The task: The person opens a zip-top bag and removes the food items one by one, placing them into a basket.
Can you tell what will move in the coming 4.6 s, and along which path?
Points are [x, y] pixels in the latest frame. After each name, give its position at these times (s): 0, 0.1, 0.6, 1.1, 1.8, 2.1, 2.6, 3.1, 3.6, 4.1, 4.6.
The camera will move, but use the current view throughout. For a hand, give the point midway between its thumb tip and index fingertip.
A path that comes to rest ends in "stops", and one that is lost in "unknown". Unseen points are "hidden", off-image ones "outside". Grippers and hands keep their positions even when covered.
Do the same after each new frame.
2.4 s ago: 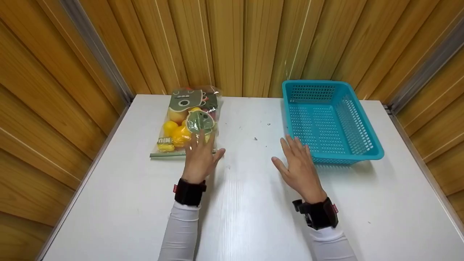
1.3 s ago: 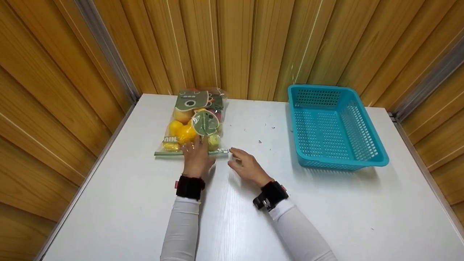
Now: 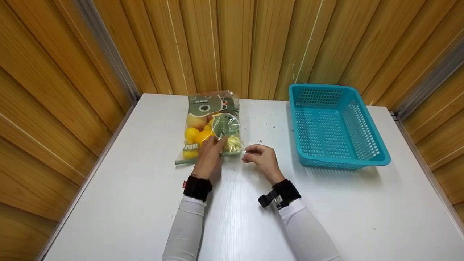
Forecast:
clear zip-top bag with green dinosaur print: [212, 126] [214, 126] [227, 128] [234, 128] [240, 131] [241, 133] [247, 138] stops
yellow toy pear: [191, 135] [194, 135] [207, 137] [209, 136] hidden hidden hidden hidden [223, 145] [222, 149] [224, 149]
left hand: [225, 146] [227, 146] [235, 145] unknown
right hand: [248, 156] [251, 155] [266, 152] [280, 151] [276, 153] [273, 155] [276, 160] [279, 156] [276, 155] [269, 162] [270, 165]

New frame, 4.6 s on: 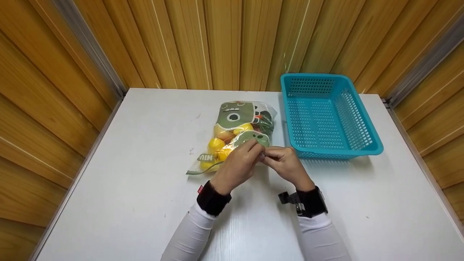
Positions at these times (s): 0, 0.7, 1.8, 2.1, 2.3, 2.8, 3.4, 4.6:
left hand: [268, 156] [269, 157] [267, 156] [264, 154] [263, 154] [261, 152] stops
right hand: [263, 159] [264, 160] [266, 158] [265, 156] [266, 156] [267, 154] [270, 152] [278, 147]

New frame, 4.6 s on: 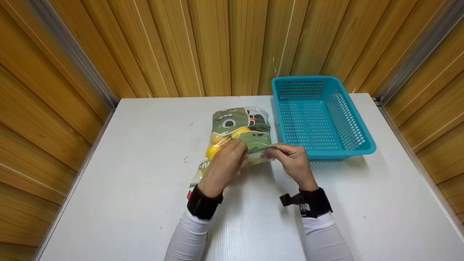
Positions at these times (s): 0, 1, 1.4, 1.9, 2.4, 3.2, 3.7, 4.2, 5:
left hand: [252, 157] [244, 154] [241, 153] [240, 151] [237, 150] [233, 149] [230, 149] [227, 149] [219, 147]
right hand: [272, 152] [277, 149] [279, 148] [280, 147] [281, 146] [283, 145] [285, 144] stops

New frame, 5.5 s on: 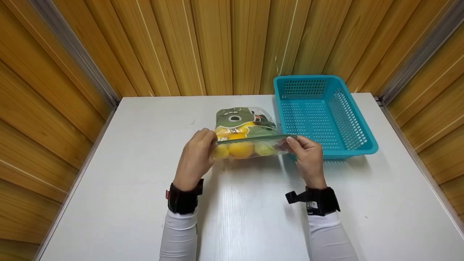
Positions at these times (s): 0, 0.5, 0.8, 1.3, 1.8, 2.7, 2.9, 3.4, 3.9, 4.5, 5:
left hand: [218, 146] [213, 145] [212, 144] [210, 144] [206, 143] [211, 137] [218, 136] [233, 143] [232, 149] [233, 140] [233, 153]
right hand: [291, 142] [292, 145] [291, 142] [291, 140] [292, 140] [293, 141] [289, 145] [286, 146] [294, 141] [284, 148] [282, 157]

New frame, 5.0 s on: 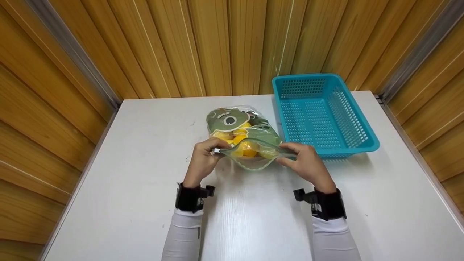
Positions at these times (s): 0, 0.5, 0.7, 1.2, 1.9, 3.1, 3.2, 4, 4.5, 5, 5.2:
yellow toy pear: hidden hidden [228, 145] [230, 144] [230, 146] [232, 147] [232, 147] hidden hidden [241, 151] [243, 152]
left hand: [233, 153] [223, 146] [220, 143] [221, 144] [223, 146] [229, 149] [230, 149] stops
right hand: [282, 155] [280, 156] [281, 156] [287, 148] [273, 153] [242, 150] [240, 151] [237, 150] [239, 149] [248, 151] [251, 153]

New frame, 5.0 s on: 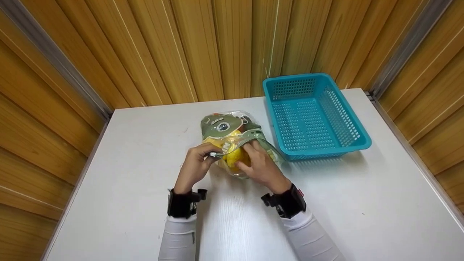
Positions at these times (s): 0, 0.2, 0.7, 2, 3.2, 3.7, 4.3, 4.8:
yellow toy pear: [234, 157] [236, 157] [241, 159] [285, 136] [297, 138] [288, 144] stops
right hand: [241, 156] [245, 158] [245, 163] [291, 139] [301, 141] [297, 148] [291, 138] [262, 156]

